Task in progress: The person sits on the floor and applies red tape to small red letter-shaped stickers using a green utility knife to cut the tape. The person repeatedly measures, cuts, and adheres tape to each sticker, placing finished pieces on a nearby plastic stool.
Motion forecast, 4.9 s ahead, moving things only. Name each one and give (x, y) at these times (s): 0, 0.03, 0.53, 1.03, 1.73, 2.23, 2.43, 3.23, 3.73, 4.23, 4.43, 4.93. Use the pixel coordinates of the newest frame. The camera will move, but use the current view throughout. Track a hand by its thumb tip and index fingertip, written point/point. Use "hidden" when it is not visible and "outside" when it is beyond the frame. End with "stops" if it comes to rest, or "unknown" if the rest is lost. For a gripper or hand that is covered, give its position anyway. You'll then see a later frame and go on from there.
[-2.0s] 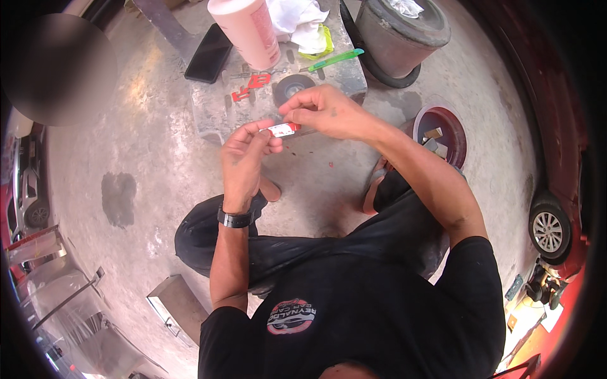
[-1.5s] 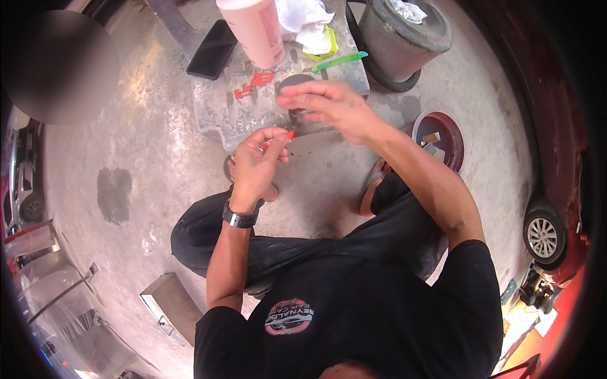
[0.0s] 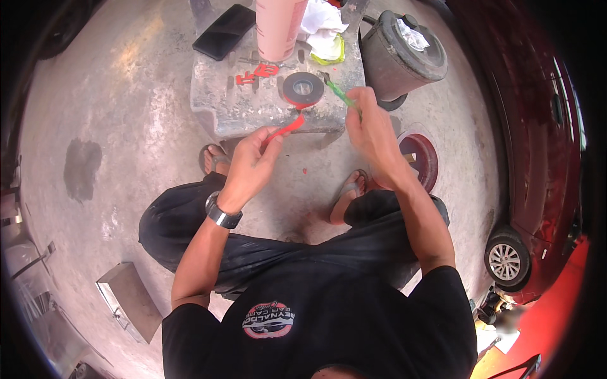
green utility knife: (341, 95) (344, 99) (324, 136) (316, 140) (315, 146) (321, 141) (322, 144) (327, 140) hidden hidden hidden hidden
small chrome letter piece: (273, 137) (274, 137) (276, 131) (271, 140) (282, 138) (289, 135) (296, 149) (293, 149) (286, 141) (286, 145) stops
left hand: (280, 137)/(286, 136) (282, 137)/(288, 136) (278, 131)/(282, 134) (280, 138)/(277, 136) (286, 147)/(275, 146) (287, 143)/(281, 142) (284, 138)/(286, 138) (287, 141)/(289, 130) (288, 140)/(287, 138) (290, 144)/(288, 142) stops
right hand: (355, 107)/(356, 94) (353, 111)/(354, 98) (318, 149)/(316, 130) (309, 151)/(307, 139) (304, 158)/(297, 137) (306, 154)/(299, 129) (306, 151)/(299, 128) (312, 146)/(302, 123) (313, 155)/(310, 137) (316, 160)/(313, 140) stops

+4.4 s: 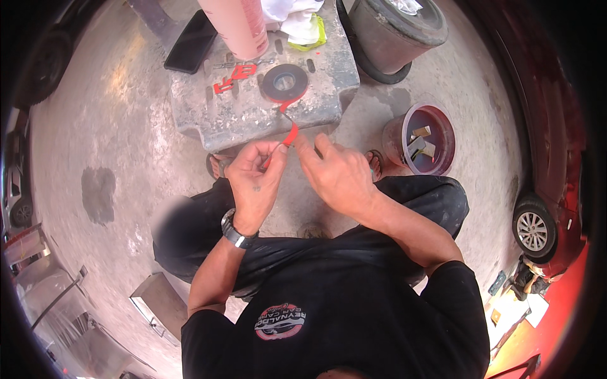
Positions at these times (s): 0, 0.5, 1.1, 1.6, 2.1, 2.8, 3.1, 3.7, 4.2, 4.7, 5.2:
roll of red-backed tape: (285, 82) (285, 82) (285, 82) (285, 82) (285, 82) (285, 82) (284, 82) (300, 83) (415, 92) (414, 86) (406, 84)
green utility knife: hidden hidden hidden hidden (331, 103) (320, 52) (329, 70) stops
small chrome letter piece: (274, 154) (275, 154) (276, 150) (267, 143) (272, 153) (262, 144) (253, 143) (234, 141) (219, 142) (246, 130) (243, 126)
left hand: (281, 149)/(279, 148) (279, 148)/(280, 147) (279, 149)/(279, 147) (271, 144)/(271, 142) (278, 150)/(276, 147) (269, 138)/(266, 138) (265, 133)/(264, 131) (238, 138)/(244, 140) (229, 132)/(235, 133) (216, 117)/(255, 110) (242, 129)/(250, 116)
right hand: (312, 164)/(304, 141) (310, 165)/(300, 139) (309, 165)/(302, 141) (317, 159)/(319, 140) (318, 106)/(318, 93) (327, 60)/(326, 43) (308, 99)/(295, 68) (311, 101)/(317, 86) (404, 101)/(412, 97) (413, 91)/(418, 95) (404, 89)/(412, 92)

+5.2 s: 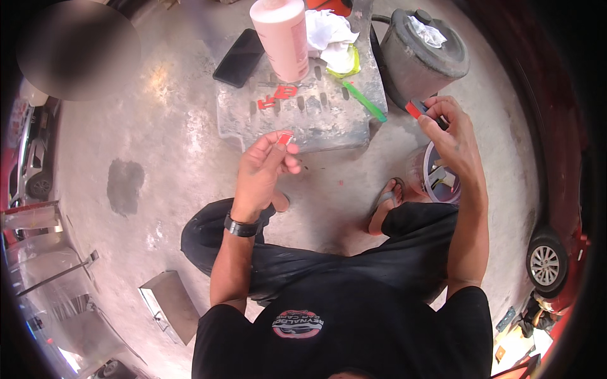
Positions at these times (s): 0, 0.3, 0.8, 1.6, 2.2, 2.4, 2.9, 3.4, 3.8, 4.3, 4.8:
roll of red-backed tape: (426, 115) (426, 112) (440, 122) (447, 129) (426, 134) (405, 145) (352, 157) (350, 148) (350, 156) (352, 162) (346, 169)
small chrome letter piece: (284, 140) (272, 134) (291, 106) stops
long chrome script emblem: hidden hidden hidden hidden (273, 110) (309, 133) (323, 139) (322, 148) (303, 132) (313, 140) (309, 150)
left hand: (282, 143)/(290, 132) (265, 132)/(279, 139) (296, 116)/(289, 117) (262, 86)/(264, 81) (292, 116)/(295, 110) (321, 130)/(330, 128) (348, 166)/(351, 159) (341, 166)/(344, 161) (311, 140)/(326, 149) (334, 157)/(338, 158) (335, 160)/(336, 154)
right hand: (425, 119)/(432, 122) (426, 116)/(433, 114) (438, 129)/(445, 124) (444, 137)/(453, 135) (428, 146)/(430, 144) (409, 162)/(412, 153) (359, 186)/(364, 161) (346, 163)/(343, 151) (346, 175)/(347, 160) (341, 178)/(354, 156) (337, 181)/(357, 167)

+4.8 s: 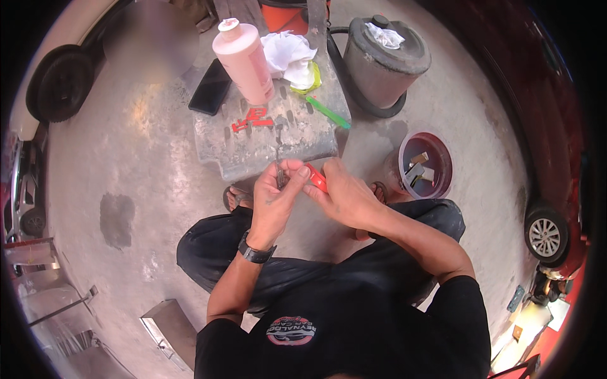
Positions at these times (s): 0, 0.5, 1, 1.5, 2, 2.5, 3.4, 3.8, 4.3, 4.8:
roll of red-backed tape: (317, 178) (320, 177) (310, 163) (281, 150) (285, 134) stops
long chrome script emblem: (280, 166) (291, 162) (270, 156) (242, 152) (255, 175) (238, 159) (259, 159) (254, 156) (254, 153) (249, 153)
left hand: (303, 171)/(304, 165) (308, 177)/(304, 164) (291, 166)/(288, 159) (256, 161)/(257, 155) (246, 158)/(261, 151) (254, 155)/(255, 149) (249, 157)/(259, 157) (263, 158)/(269, 156) (237, 154)/(245, 149) (217, 152)/(223, 150)
right hand: (309, 191)/(327, 175) (312, 190)/(330, 172) (310, 174)/(324, 156) (278, 163)/(281, 141) (276, 159)/(277, 157) (275, 160)/(279, 154) (279, 157)/(280, 150) (279, 154)/(282, 146) (279, 154)/(282, 150) (283, 148)/(282, 148)

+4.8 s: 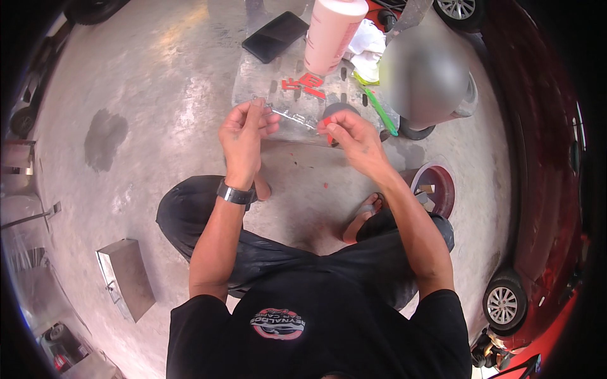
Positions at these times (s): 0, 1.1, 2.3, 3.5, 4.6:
long chrome script emblem: (291, 117) (281, 114) (301, 118) (284, 104) (296, 102)
left hand: (259, 101)/(264, 103) (266, 100)/(280, 100) (274, 115)/(277, 110) (272, 96)/(277, 94) (293, 108)/(294, 94)
right hand: (328, 126)/(325, 126) (322, 130)/(319, 122) (332, 121)/(332, 123) (323, 124)/(321, 124) (308, 107)/(303, 113)

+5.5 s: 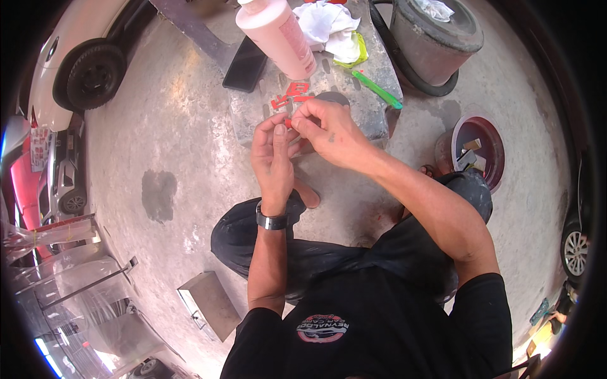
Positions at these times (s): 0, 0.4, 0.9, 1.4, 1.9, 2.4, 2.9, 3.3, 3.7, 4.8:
roll of red-backed tape: (331, 100) (331, 100) (331, 100) (331, 100) (331, 100) (331, 100) (331, 100) (331, 100) (331, 100) (315, 111)
long chrome script emblem: (286, 118) (285, 120) (284, 119) (284, 119) (285, 121) (286, 121) (284, 123) hidden hidden (241, 130)
left hand: (277, 126)/(281, 114) (276, 129)/(281, 118) (275, 130)/(281, 119) (275, 132)/(282, 119) (276, 133)/(283, 120) (275, 133)/(285, 122) (274, 133)/(284, 123) (284, 132)/(284, 125) (289, 134)/(287, 128) (231, 130)/(236, 125)
right hand: (296, 119)/(295, 126) (295, 123)/(295, 129) (296, 123)/(299, 129) (295, 123)/(298, 130) (295, 123)/(298, 129) (295, 124)/(299, 129) (295, 124)/(300, 129) (297, 128)/(302, 130) (301, 131)/(305, 130) (318, 122)/(322, 107)

